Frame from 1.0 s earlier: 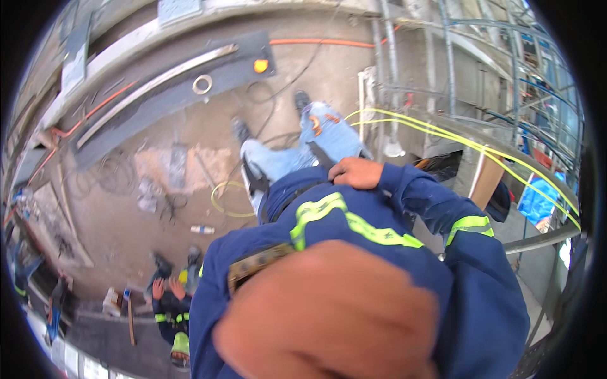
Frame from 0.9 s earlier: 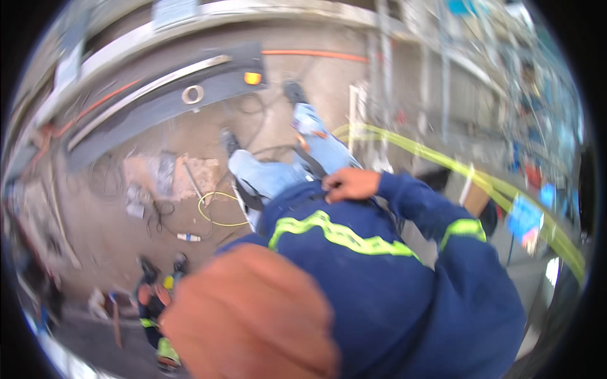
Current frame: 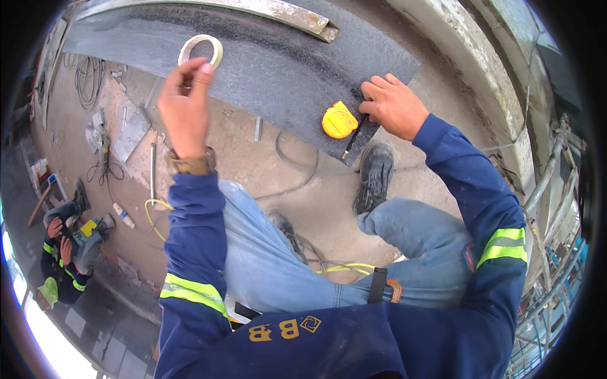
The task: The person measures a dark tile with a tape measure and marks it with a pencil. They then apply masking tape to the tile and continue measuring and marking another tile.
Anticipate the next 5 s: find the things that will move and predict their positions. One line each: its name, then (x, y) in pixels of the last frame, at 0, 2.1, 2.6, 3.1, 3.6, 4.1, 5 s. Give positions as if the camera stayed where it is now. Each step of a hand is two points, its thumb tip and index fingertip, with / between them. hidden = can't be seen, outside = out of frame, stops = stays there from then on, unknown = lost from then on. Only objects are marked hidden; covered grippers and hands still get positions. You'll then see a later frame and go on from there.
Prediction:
yellow-orange tape measure: (339, 120) (326, 164) (362, 153) (370, 159) (318, 192) (324, 183) (333, 174)
black pencil: (356, 135) (417, 23) hidden hidden hidden hidden hidden
roll of masking tape: (200, 55) (213, 58) stops
left hand: (210, 66)/(206, 60) (345, 172)/(337, 171) (368, 161)/(358, 153) (378, 166)/(367, 145) (340, 182)/(337, 167) (346, 165)/(338, 168) (353, 155)/(347, 166)
right hand: (376, 118)/(371, 114) (414, 42)/(415, 39) unknown

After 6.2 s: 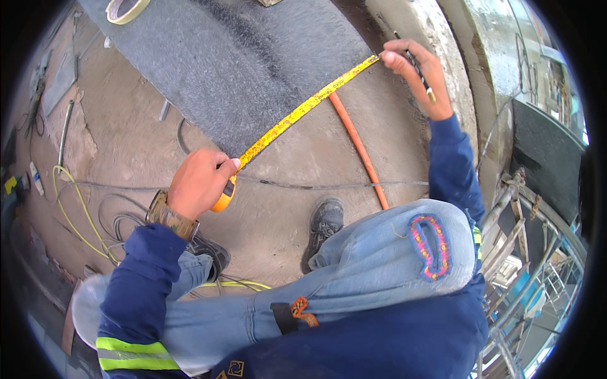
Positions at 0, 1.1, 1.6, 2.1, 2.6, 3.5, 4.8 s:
yellow-orange tape measure: (223, 194) (237, 204) (224, 197) (228, 200) (230, 200) (230, 198) (238, 201)
black pencil: (415, 68) (405, 68) (415, 60) (308, 88) (314, 92) hidden (227, 17)
left hand: (235, 162)/(227, 176) (244, 152)/(234, 178) (244, 147)/(229, 171) (246, 152)/(234, 176) (247, 151)/(237, 176) (249, 150)/(237, 169) (248, 157)/(238, 177)
right hand: (384, 55)/(385, 49) (375, 54)/(379, 49) (378, 30)/(363, 27) (252, 120)/(266, 114) (262, 119)/(278, 112) unknown

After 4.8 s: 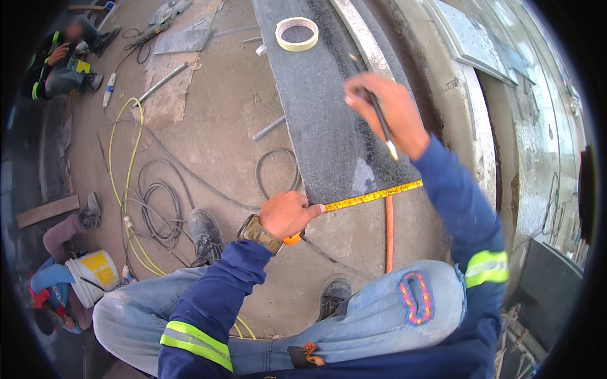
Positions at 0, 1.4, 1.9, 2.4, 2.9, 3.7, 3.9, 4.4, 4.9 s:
yellow-orange tape measure: (292, 236) (323, 235) (317, 238) (311, 237) (313, 236) (312, 237) (313, 236) (324, 237) (331, 241)
black pencil: (375, 106) (366, 252) (406, 198) (402, 192) (401, 190) (399, 185) (441, 203) (424, 236) (407, 195)
roll of masking tape: (297, 34) (362, 236) stops
left hand: (322, 208)/(302, 218) (324, 202)/(299, 214) (329, 202)/(305, 215) (329, 203)/(306, 216) (329, 203)/(306, 216) (328, 203)/(306, 216) (328, 203)/(306, 217) (326, 206)/(304, 216) (336, 234)/(316, 235)
right hand: (349, 100)/(349, 87) (356, 244)/(361, 238) (371, 189)/(372, 189) (360, 191)/(370, 194) (360, 190)/(368, 193) (358, 188)/(366, 190) (435, 187)/(432, 177) (422, 227)/(419, 216) (367, 194)/(376, 195)

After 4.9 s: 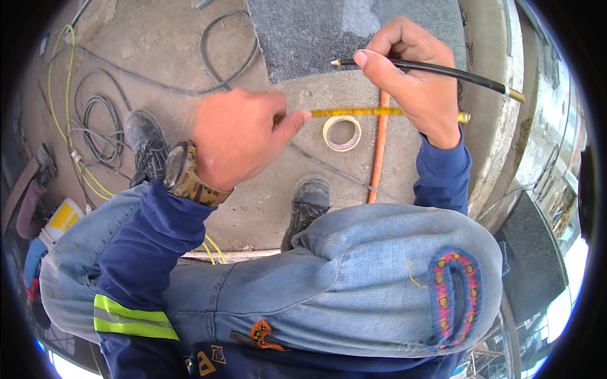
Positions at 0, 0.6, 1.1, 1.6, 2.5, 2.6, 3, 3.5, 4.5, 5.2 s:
yellow-orange tape measure: (279, 120) (172, 116) (187, 112) stops
black pencil: (430, 68) (412, 64) (412, 61) (410, 61) (412, 63) (411, 63) (413, 59) (413, 63) (374, 167) (344, 157)
roll of masking tape: (341, 133) (341, 133) (341, 133) (343, 133) (317, 133) (318, 132) (318, 132) (319, 134) (357, 160) (332, 133)
left hand: (302, 119)/(270, 123) (166, 121)/(176, 112) (233, 116)/(240, 109) (346, 126)/(354, 108) (309, 126)/(301, 119) (309, 127)/(301, 119) (308, 126)/(301, 118) (311, 121)/(309, 116) (317, 138)/(320, 128) (315, 144)/(307, 144)
right hand: (358, 54)/(374, 60) (341, 54)/(355, 59) (339, 50)/(360, 60) (339, 48)/(358, 57) (341, 47)/(362, 57) (340, 47)/(361, 58) (341, 43)/(361, 52) (341, 46)/(361, 56) (339, 168)/(349, 154) (309, 152)/(332, 142)

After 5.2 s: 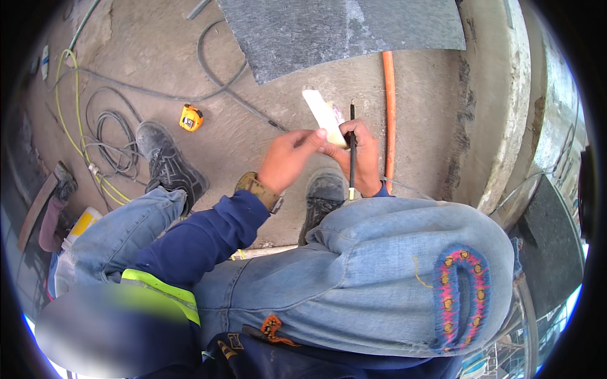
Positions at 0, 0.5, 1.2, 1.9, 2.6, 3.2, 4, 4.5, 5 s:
black pencil: (352, 150) (358, 129) (344, 134) (339, 110) (337, 103) (314, 104) (331, 129) (331, 139) (330, 138)
roll of masking tape: (332, 128) (309, 135) (225, 91) (290, 13) (283, 15) (251, 8) (233, 51) (214, 116) (207, 35)
left hand: (321, 139)/(315, 139) (316, 156)/(308, 147) (232, 152)/(230, 123) (281, 10)/outside outside (255, 13)/outside unknown
right hand: (316, 147)/(338, 135) (326, 131)/(334, 111) (302, 126)/(303, 119) (305, 77)/(328, 85) (304, 74)/(324, 78) (281, 84)/(301, 76) (306, 118)/(305, 110) (293, 187)/(287, 95) (290, 128)/(293, 119)

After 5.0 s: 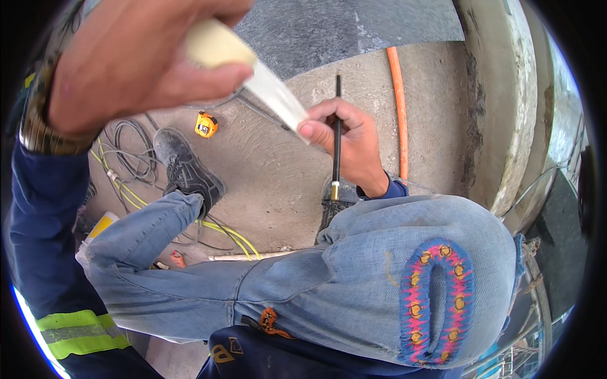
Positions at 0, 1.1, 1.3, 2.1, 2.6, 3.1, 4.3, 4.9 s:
black pencil: (338, 137) (340, 101) (337, 101) (334, 105) (338, 106) (337, 101) (327, 100) (324, 83)
roll of masking tape: (211, 45) (268, 4) (269, 2) outside outside outside outside outside
left hand: (205, 58)/(196, 27) outside outside outside outside outside outside (252, 10)/outside
right hand: (298, 129)/(301, 121) (309, 79)/(313, 80) (306, 79)/(312, 80) (306, 83)/(309, 77) (310, 83)/(310, 81) (310, 77)/(310, 77) (304, 76)/(311, 78) (292, 71)/(316, 76)

